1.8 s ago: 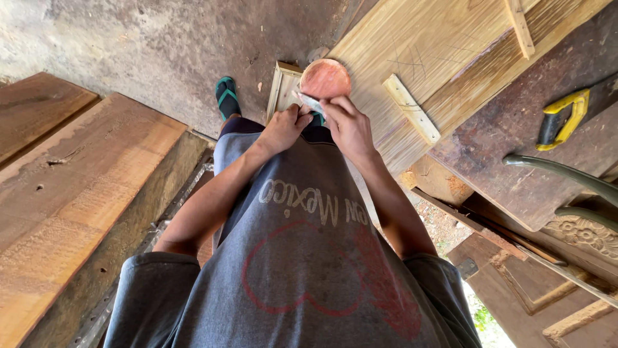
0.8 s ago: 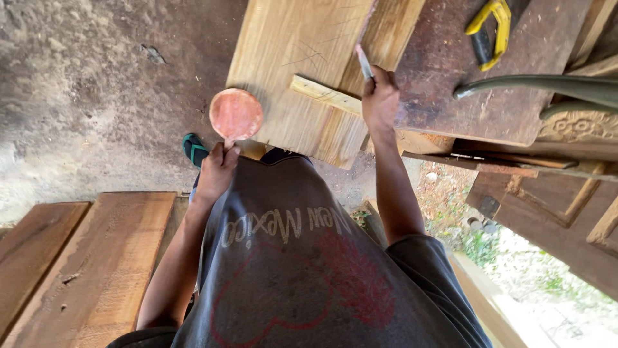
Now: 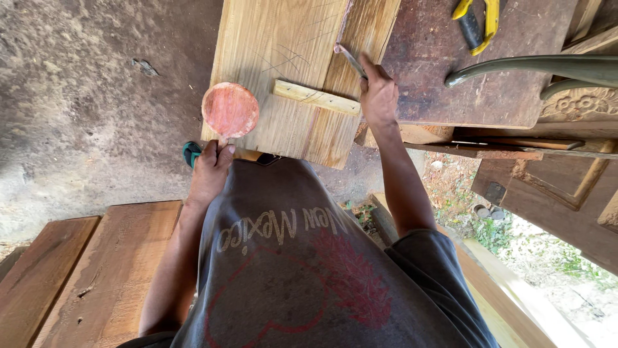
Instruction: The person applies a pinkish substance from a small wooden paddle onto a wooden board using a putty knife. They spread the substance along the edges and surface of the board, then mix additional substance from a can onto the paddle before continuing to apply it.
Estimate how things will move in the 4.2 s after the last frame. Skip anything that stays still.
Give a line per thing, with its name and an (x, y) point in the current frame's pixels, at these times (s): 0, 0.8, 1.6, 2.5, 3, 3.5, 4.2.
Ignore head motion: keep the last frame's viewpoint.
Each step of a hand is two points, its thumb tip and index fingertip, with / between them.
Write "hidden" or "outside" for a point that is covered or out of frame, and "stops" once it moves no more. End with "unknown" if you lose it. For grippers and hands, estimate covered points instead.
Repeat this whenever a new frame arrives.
round wooden paddle with pink putty: (230, 111) (255, 110) (263, 109) (269, 110) (259, 110) stops
putty knife with dark handle: (356, 66) (348, 65) (344, 67) (352, 69) (355, 60) (341, 79) (348, 79)
left hand: (233, 147)/(225, 157) (255, 145)/(246, 151) (262, 145)/(253, 152) (267, 145)/(258, 155) (259, 146)/(249, 157) (264, 147)/(257, 154) (259, 144)/(249, 155)
right hand: (363, 79)/(363, 58) (358, 79)/(348, 65) (354, 78)/(347, 71) (360, 80)/(354, 71) (364, 69)/(358, 64) (355, 91)/(346, 83) (361, 87)/(350, 81)

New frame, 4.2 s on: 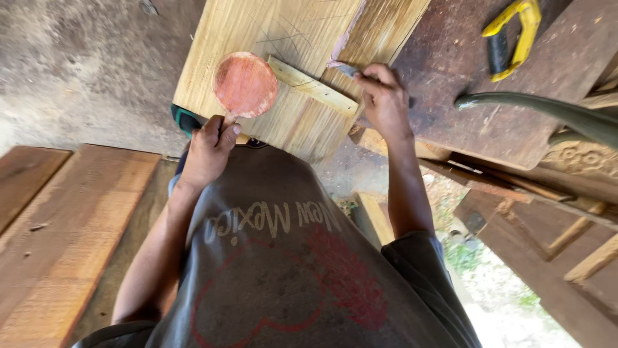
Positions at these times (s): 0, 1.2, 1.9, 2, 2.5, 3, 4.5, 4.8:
round wooden paddle with pink putty: (244, 86) (242, 81) (238, 85) (237, 84) (249, 89) (246, 107) stops
putty knife with dark handle: (352, 72) (345, 78) (358, 56) (351, 70) (356, 114) (297, 158) (298, 183) (295, 184)
left hand: (235, 122)/(223, 131) (235, 123)/(226, 132) (232, 124)/(224, 133) (233, 124)/(224, 134) (232, 125)/(222, 127) (223, 131)/(212, 132) stops
right hand: (364, 84)/(353, 75) (360, 88)/(347, 82) (371, 57)/(360, 52) (362, 72)/(352, 67) (362, 127)/(365, 119) (286, 167)/(295, 161) (291, 194)/(302, 187) (289, 188)/(296, 182)

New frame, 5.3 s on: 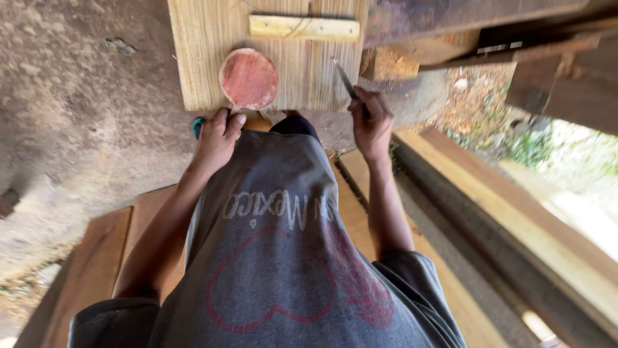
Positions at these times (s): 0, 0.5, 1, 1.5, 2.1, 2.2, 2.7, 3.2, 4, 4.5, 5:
putty knife with dark handle: (350, 87) outside (337, 11) (335, 13) (331, 10) (336, 11) (337, 5) (335, 1) outside (336, 7) outside
left hand: (243, 114)/(235, 122) (247, 116)/(242, 126) (253, 114)/(249, 125) (255, 107)/(248, 115) (254, 109)/(249, 120) (255, 109)/(251, 121) (255, 110)/(250, 121) (255, 113)/(250, 124) stops
right hand: (356, 99)/(356, 87) (357, 4)/outside (363, 14)/(346, 10) (366, 15)/(350, 11) (358, 9)/(343, 10) (355, 7)/(346, 11) outside/(344, 4) outside outside (358, 5)/(347, 4) outside

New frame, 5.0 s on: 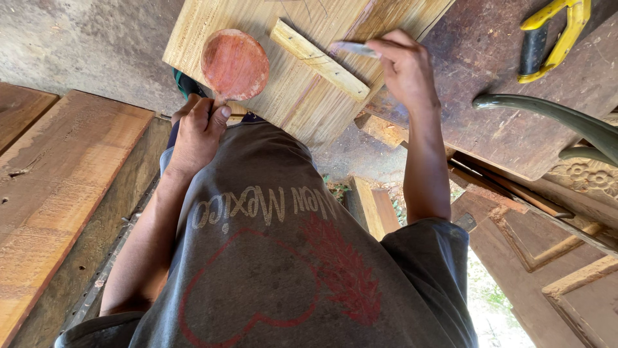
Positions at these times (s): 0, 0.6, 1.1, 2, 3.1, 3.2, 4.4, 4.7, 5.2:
round wooden paddle with pink putty: (235, 66) (234, 62) (234, 60) (230, 60) (238, 58) (239, 58) (227, 64) (230, 64) (207, 68)
putty knife with dark handle: (363, 49) (407, 13) outside outside outside (391, 7) (409, 3) outside outside
left hand: (228, 107)/(220, 115) (226, 104)/(217, 111) (227, 102)/(220, 114) (223, 99)/(216, 113) (230, 99)/(221, 112) (231, 100)/(222, 112) (221, 106)/(214, 112) (222, 106)/(214, 115) (205, 111)/(197, 125)
right hand: (384, 50)/(374, 44) (420, 20)/(409, 13) outside outside (402, 31)/(402, 15) (395, 41)/(394, 24) (422, 15)/(414, 1) outside (427, 6)/outside

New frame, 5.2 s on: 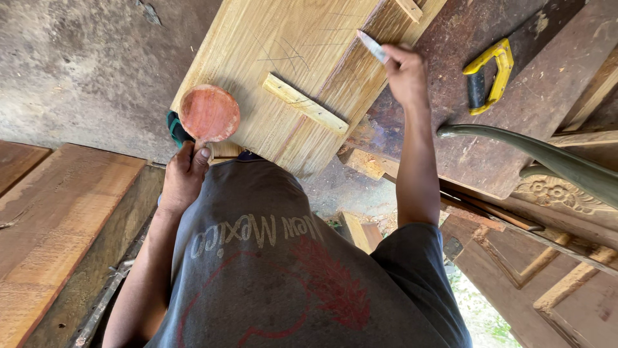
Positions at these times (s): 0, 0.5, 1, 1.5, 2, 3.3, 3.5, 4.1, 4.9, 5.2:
round wooden paddle with pink putty: (210, 114) (157, 94) outside outside outside outside outside outside outside outside
putty knife with dark handle: (378, 50) (305, 87) (221, 56) (232, 59) (219, 54) (259, 183) (262, 171) (264, 171) (266, 166) (265, 165)
left hand: (208, 149)/(199, 163) (165, 133)/(164, 139) outside/(1, 114) outside outside outside outside outside outside outside
right hand: (388, 59)/(381, 50) (312, 97)/(312, 87) (226, 70)/(233, 63) (235, 74)/(240, 69) (227, 67)/(230, 63) (260, 180)/(267, 174) (252, 179)/(260, 174) (257, 181)/(264, 173) stops

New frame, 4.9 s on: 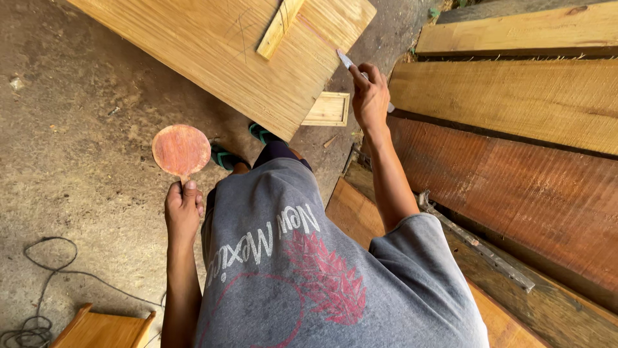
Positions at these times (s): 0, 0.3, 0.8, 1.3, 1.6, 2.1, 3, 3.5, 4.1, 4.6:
round wooden paddle with pink putty: (182, 151) (181, 149) (181, 150) (158, 138) (90, 105) outside outside outside outside outside
putty knife with dark handle: (350, 65) (348, 66) (366, 61) (334, 78) (332, 69) (318, 47) outside outside outside outside
left hand: (191, 181)/(196, 190) (191, 180)/(195, 189) (189, 181)/(194, 189) (167, 169)/(172, 179) (107, 141)/(113, 151) outside/(11, 113) outside outside outside outside
right hand: (362, 74)/(354, 65) (361, 76)/(354, 66) (369, 72)/(364, 63) (329, 90)/(336, 78) (322, 81)/(332, 70) (316, 59)/(323, 46) outside outside outside outside

